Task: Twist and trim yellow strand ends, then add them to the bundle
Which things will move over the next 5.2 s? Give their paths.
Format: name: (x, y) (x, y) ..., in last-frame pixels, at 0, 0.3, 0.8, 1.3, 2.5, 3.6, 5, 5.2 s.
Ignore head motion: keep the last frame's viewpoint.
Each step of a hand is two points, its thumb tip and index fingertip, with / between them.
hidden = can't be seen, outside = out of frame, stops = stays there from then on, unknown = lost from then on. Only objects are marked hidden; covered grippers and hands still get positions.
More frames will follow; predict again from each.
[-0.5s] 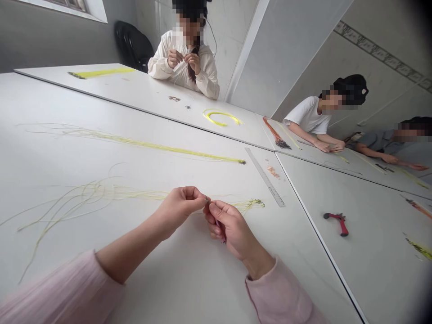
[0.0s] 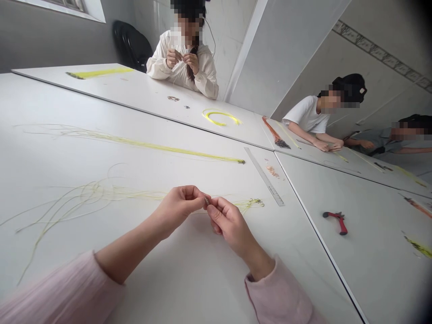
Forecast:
small red-handled pliers: (217, 214) hidden hidden hidden (226, 204) (228, 204) (215, 218) (215, 220)
yellow strand with metal fitting: (207, 202) (208, 200) (208, 200) (212, 198) (215, 199) (213, 203) (207, 198) (205, 200)
left hand: (207, 201)/(204, 206) (210, 199)/(208, 204) (211, 198)/(210, 204) (214, 195)/(214, 200) (215, 199)/(219, 202) (215, 200)/(213, 208) (209, 198)/(204, 206) (208, 200)/(202, 208)
right hand: (209, 205)/(206, 211) (211, 204)/(206, 209) (212, 205)/(207, 210) (215, 203)/(210, 207) (215, 202)/(220, 210) (218, 200)/(218, 207) (213, 201)/(208, 214) (211, 202)/(205, 215)

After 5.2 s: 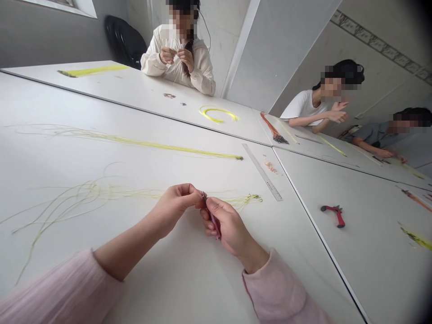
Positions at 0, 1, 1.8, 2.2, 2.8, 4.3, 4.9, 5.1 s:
small red-handled pliers: (212, 216) (213, 219) (214, 219) (213, 220) (214, 220) (225, 200) stops
yellow strand with metal fitting: (203, 196) (202, 198) (202, 199) (202, 199) (202, 199) (208, 201) (210, 202) (207, 196)
left hand: (205, 197)/(199, 204) (203, 199)/(197, 205) (203, 199)/(197, 205) (202, 201)/(196, 206) (203, 199)/(198, 205) (210, 201)/(209, 208) (211, 198)/(209, 206) (208, 192)/(206, 199)
right hand: (208, 198)/(203, 211) (205, 201)/(203, 213) (205, 202)/(203, 214) (204, 202)/(202, 214) (205, 201)/(202, 214) (211, 199)/(214, 205) (214, 195)/(216, 202) (213, 196)/(216, 201)

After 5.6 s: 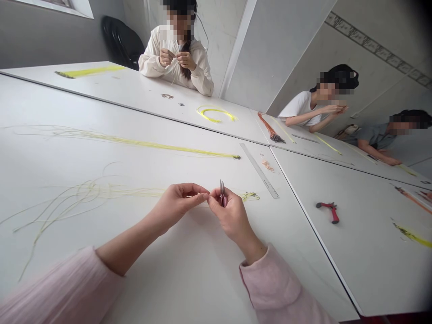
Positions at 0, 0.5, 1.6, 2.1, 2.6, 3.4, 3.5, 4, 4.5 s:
small red-handled pliers: (223, 198) (222, 199) (217, 200) (210, 214) (210, 216) (210, 217) (210, 217) (211, 216) (219, 207)
left hand: (209, 193)/(210, 198) (209, 194)/(206, 199) (206, 188)/(204, 196) (206, 193)/(200, 200) (205, 196)/(198, 201) (203, 197)/(197, 203) (203, 197)/(197, 204) (202, 198)/(197, 204) (204, 190)/(203, 195)
right hand: (208, 197)/(212, 202) (206, 200)/(210, 203) (206, 195)/(205, 200) (207, 196)/(203, 208) (204, 197)/(200, 208) (203, 199)/(199, 209) (204, 199)/(199, 209) (204, 199)/(199, 210) (213, 192)/(206, 196)

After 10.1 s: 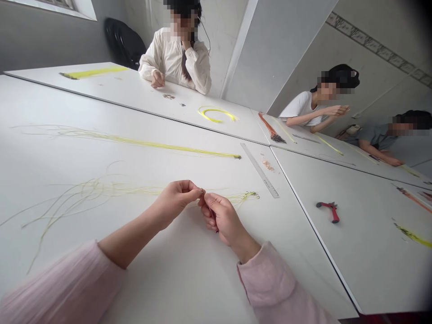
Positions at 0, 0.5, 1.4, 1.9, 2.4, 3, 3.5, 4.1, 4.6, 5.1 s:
small red-handled pliers: (211, 212) (212, 210) (225, 193) (222, 195) (220, 197) (224, 196) (215, 201) (212, 211) stops
left hand: (206, 191)/(200, 200) (206, 189)/(202, 198) (207, 189)/(207, 196) (210, 190)/(212, 193) (210, 191)/(208, 198) (211, 191)/(214, 195) (205, 188)/(204, 194) (205, 192)/(203, 199) (207, 192)/(203, 201) (204, 196)/(199, 202)
right hand: (205, 193)/(202, 207) (209, 191)/(205, 203) (214, 190)/(215, 195) (211, 193)/(214, 198) (207, 196)/(212, 202) (213, 191)/(216, 195) (206, 195)/(204, 201) (210, 190)/(203, 202) (208, 192)/(203, 207) (207, 192)/(200, 207)

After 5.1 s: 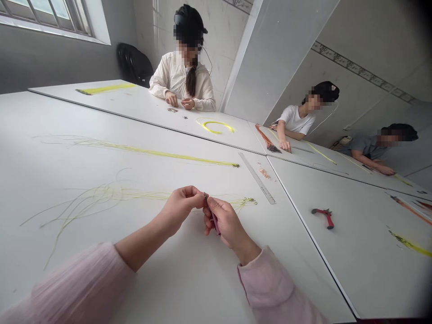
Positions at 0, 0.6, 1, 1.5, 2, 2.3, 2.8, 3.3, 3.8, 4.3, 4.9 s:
small red-handled pliers: (213, 216) (214, 217) (214, 213) (215, 215) (215, 215) (215, 215) (219, 209) (224, 200) stops
left hand: (206, 200)/(201, 205) (206, 200)/(201, 205) (207, 198)/(201, 205) (207, 199)/(202, 206) (205, 199)/(201, 206) (205, 200)/(202, 207) (209, 197)/(206, 203) (209, 198)/(208, 206) (212, 200)/(210, 206) (213, 195)/(212, 201) (215, 197)/(216, 198)
right hand: (208, 196)/(203, 210) (208, 197)/(203, 211) (210, 197)/(201, 210) (210, 198)/(207, 214) (209, 198)/(201, 212) (209, 199)/(203, 213) (214, 194)/(208, 205) (212, 199)/(211, 201) (215, 198)/(218, 204) stops

